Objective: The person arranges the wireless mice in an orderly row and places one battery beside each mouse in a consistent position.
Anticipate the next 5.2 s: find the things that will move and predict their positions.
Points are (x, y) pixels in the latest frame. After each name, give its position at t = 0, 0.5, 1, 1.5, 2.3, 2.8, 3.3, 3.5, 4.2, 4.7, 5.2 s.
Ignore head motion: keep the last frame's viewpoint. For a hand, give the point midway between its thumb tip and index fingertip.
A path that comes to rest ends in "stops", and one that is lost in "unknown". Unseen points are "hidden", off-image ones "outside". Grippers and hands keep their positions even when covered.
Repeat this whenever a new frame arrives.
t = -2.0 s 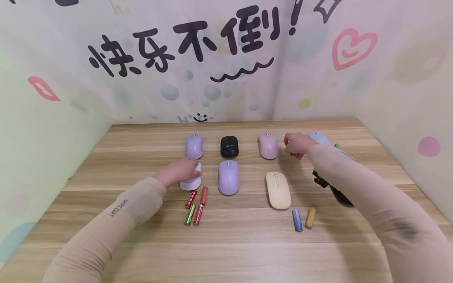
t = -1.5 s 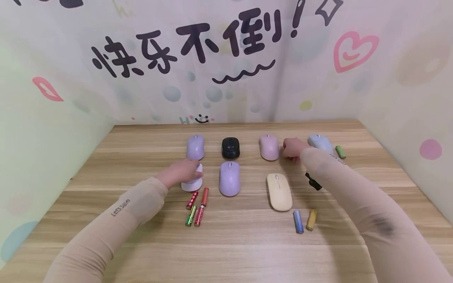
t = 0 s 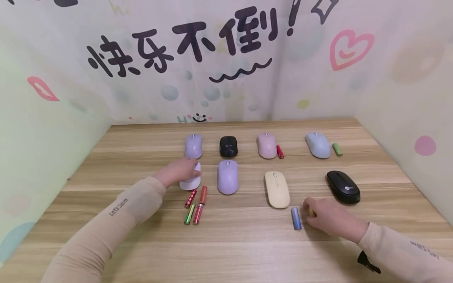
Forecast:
yellow battery: (311, 211) (311, 205) (311, 205) (321, 194) (346, 188) (360, 184) (362, 189) stops
blue battery: (296, 219) (296, 219) (296, 219) (296, 219) (296, 219) (296, 219) (296, 219) (296, 219) (294, 210) (300, 211) (302, 201)
right hand: (304, 213) (307, 207) (307, 207) (315, 196) (361, 186) (356, 187) (332, 182) (303, 205) (293, 210) (296, 213) (301, 203)

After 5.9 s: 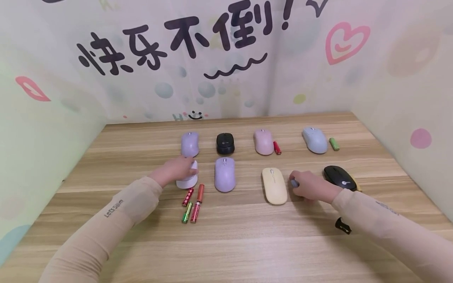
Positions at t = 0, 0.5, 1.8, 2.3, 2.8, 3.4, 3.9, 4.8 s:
right hand: (292, 186) (289, 182) (292, 188) (293, 188) (288, 183) (287, 184) (296, 158) (208, 197)

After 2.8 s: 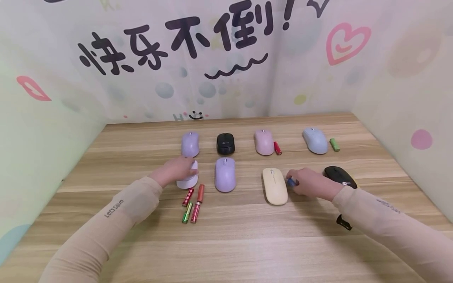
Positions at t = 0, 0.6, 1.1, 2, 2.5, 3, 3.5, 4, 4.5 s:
orange battery: (201, 193) (201, 193) (201, 193) (201, 193) hidden hidden hidden (223, 129) hidden
right hand: (289, 184) (288, 184) (296, 158) (209, 197) (196, 199) (198, 194) (198, 195) (221, 137) (238, 144)

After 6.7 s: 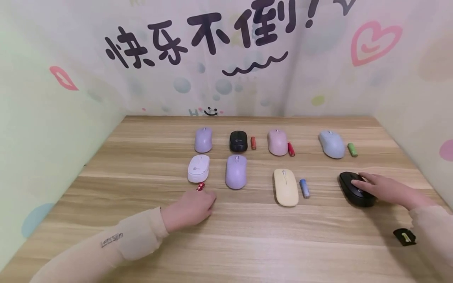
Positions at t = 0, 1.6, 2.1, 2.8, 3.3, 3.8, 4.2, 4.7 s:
red battery with white markings: (200, 187) (200, 187) (200, 187) (200, 187) (201, 188) (207, 188) (214, 180) hidden
left hand: (209, 206) (221, 143) (221, 141) (210, 156) (201, 191) (206, 193) (210, 185) (219, 166)

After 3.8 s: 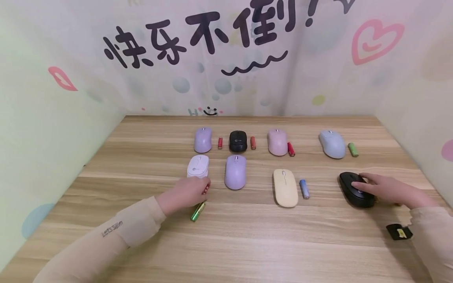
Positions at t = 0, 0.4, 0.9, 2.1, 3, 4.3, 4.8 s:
red battery with white markings: (206, 189) (212, 181) hidden (218, 168) stops
green and gold battery: (197, 211) (197, 211) (197, 211) (208, 219) hidden (259, 172) (259, 175)
left hand: (205, 194) (209, 186) (218, 167) (210, 212) (209, 214) (258, 164) (257, 170)

